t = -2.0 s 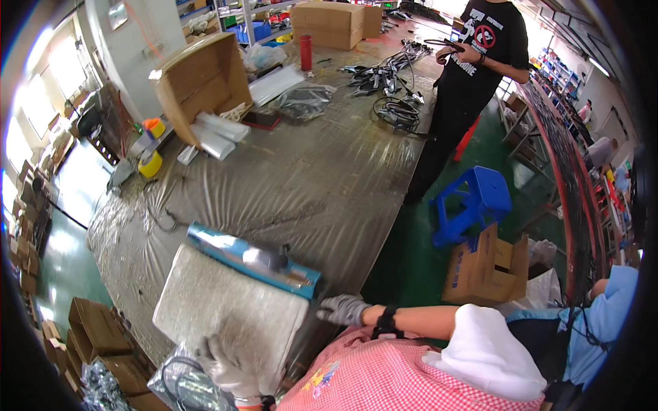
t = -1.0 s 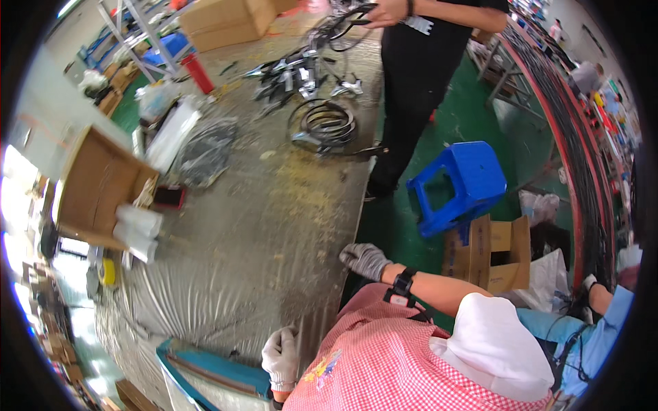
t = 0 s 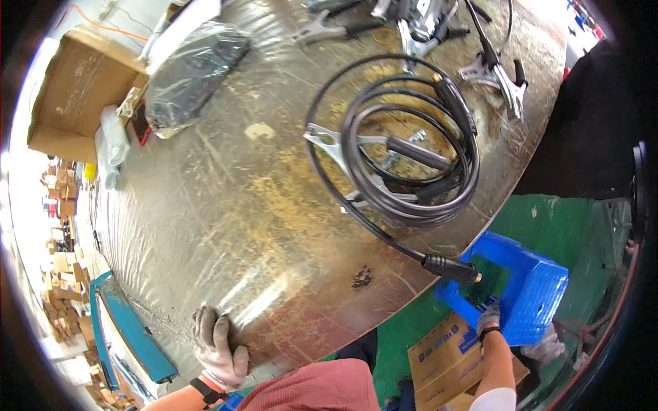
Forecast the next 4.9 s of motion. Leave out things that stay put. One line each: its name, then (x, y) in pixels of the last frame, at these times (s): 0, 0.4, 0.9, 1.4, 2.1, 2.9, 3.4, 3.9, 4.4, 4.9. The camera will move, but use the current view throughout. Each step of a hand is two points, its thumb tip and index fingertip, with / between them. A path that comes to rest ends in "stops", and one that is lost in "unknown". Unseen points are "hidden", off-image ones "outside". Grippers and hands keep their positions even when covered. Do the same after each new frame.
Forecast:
blue plastic stool: (511, 288) (478, 289) (465, 261) stops
bundle of clear plastic bags: (115, 134) (115, 134) (115, 134) (115, 134) (143, 202) (161, 336) (169, 318) (177, 329) (161, 318) (183, 317)
yellow rubber band: hidden hidden (100, 143) (100, 143) (129, 208) (208, 309) (202, 318) (199, 280) (200, 228) hidden
left hand: (243, 348)/(221, 321) (257, 346)/(238, 319) (167, 254)/(150, 241) (149, 248)/(136, 242) (151, 244)/(135, 239) (192, 334)/(185, 304) (193, 331)/(186, 307) (203, 351)/(192, 321) (200, 364)/(186, 306) (213, 360)/(190, 303)
right hand: (478, 321)/(483, 311) (418, 331)/(423, 318) (283, 357)/(286, 351) (140, 156)/(134, 127) (190, 220)/(172, 171) (220, 336)/(212, 302) (205, 315)/(204, 310) (214, 352)/(212, 339) (186, 210)/(192, 202) (225, 92)/(237, 84)

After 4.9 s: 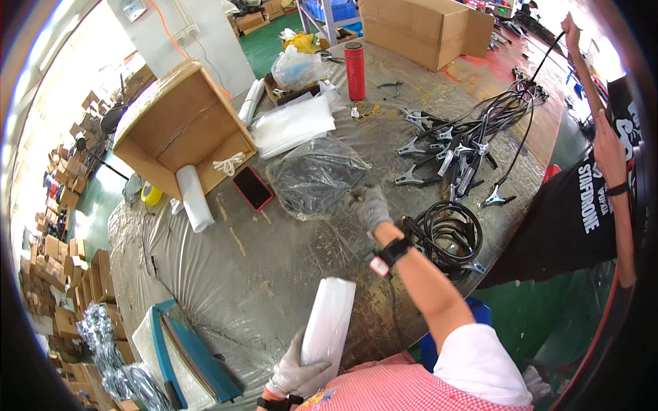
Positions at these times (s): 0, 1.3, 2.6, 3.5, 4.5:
bundle of clear plastic bags: (326, 334) (325, 301) (327, 300) (327, 300) hidden
stack of bagged black cables: (147, 390) (147, 390) (148, 399) (168, 391) outside
left hand: (329, 364)/(302, 331) (281, 383)/(272, 375) (165, 410)/(162, 408) (156, 391)/(163, 388) outside
right hand: (346, 197)/(351, 192) (334, 300)/(329, 287) outside (156, 381)/(161, 356) (150, 407)/(155, 400)

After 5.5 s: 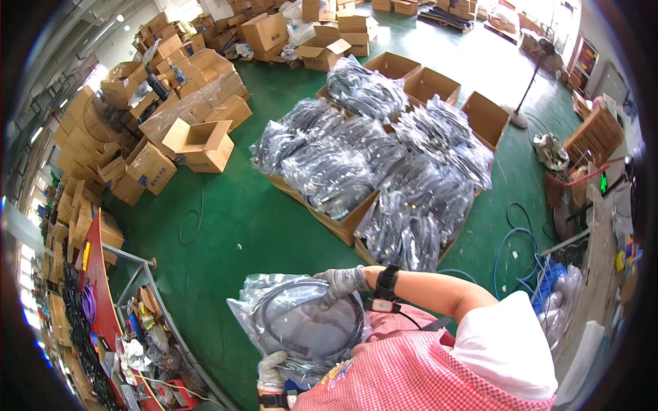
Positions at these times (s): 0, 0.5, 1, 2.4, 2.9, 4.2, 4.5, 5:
stack of bagged black cables: (303, 324) (212, 243) (204, 159) (311, 95) (348, 109) (349, 94) stops
left hand: (281, 355)/(287, 348) (202, 281)/(207, 282) (184, 182)/(184, 184) (294, 75)/(302, 71) (334, 94)/(340, 93) (355, 83)/(363, 79) (361, 91)/(368, 88) (350, 90)/(364, 88)
right hand: (324, 312)/(309, 291) (222, 228)/(217, 220) (220, 157)/(222, 149) (311, 120)/(312, 118) (341, 122)/(342, 119) (373, 120)/(380, 132) (379, 127)/(385, 139) (335, 112)/(347, 118)

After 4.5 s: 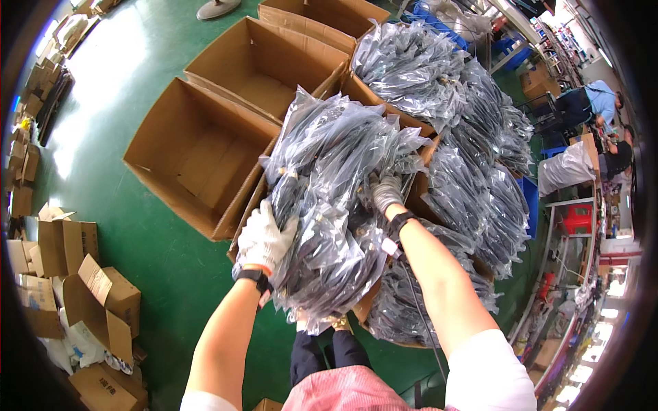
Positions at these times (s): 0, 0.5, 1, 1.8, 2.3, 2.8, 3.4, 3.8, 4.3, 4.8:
stack of bagged black cables: (324, 247) (313, 245) (310, 246) (310, 246) (310, 246) (310, 246) (310, 246) hidden hidden hidden
left hand: (294, 220)/(265, 206) (303, 249)/(284, 214) (274, 339)/(261, 324) (467, 376)/(458, 371) (466, 315)/(455, 313) (542, 247)/(533, 243) (503, 199)/(492, 205) (541, 114)/(534, 115) (531, 102)/(525, 103) (541, 53)/(539, 54)
right hand: (367, 175)/(388, 164) (325, 273)/(346, 244) (409, 314)/(419, 298) (452, 393)/(449, 390) (482, 364)/(479, 361) (510, 304)/(508, 302) (551, 184)/(548, 183) (538, 221)/(537, 222) (547, 111)/(545, 113) (545, 125)/(542, 125)

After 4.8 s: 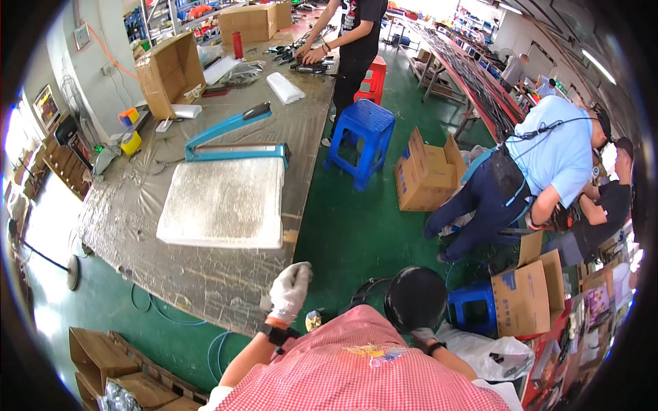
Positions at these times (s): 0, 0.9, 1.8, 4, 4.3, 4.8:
left hand: (303, 270)/(306, 269) (308, 148)/(294, 136) (314, 148)/(300, 137) (278, 100)/(262, 99) (272, 100)/(266, 107) (290, 99)/(283, 104)
right hand: (404, 338)/(402, 334) (360, 165)/(359, 170) (380, 148)/(374, 155) (342, 109)/(339, 111) (330, 94)/(325, 95) (288, 87)/(282, 92)

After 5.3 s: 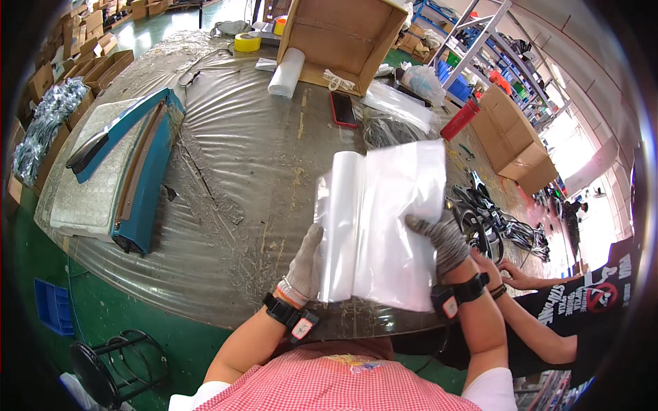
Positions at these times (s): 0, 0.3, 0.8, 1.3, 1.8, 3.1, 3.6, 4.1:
bundle of clear plastic bags: (375, 226) (392, 218) (389, 184) (323, 255) (319, 261) (317, 263) (320, 270) (317, 269)
left hand: (317, 229)/(340, 226) (341, 248)/(319, 223) (332, 253)/(357, 246) (251, 254)/(239, 215) (341, 297)/(338, 256) (257, 285)/(266, 281) (318, 300)/(324, 271) (274, 287)/(257, 256)
right hand: (406, 219)/(408, 208) (431, 198)/(430, 181) (430, 155)/(419, 140) (384, 242)/(382, 238) (372, 266)/(383, 254) (330, 312)/(340, 285) (342, 316)/(347, 289) (330, 303)/(328, 279)

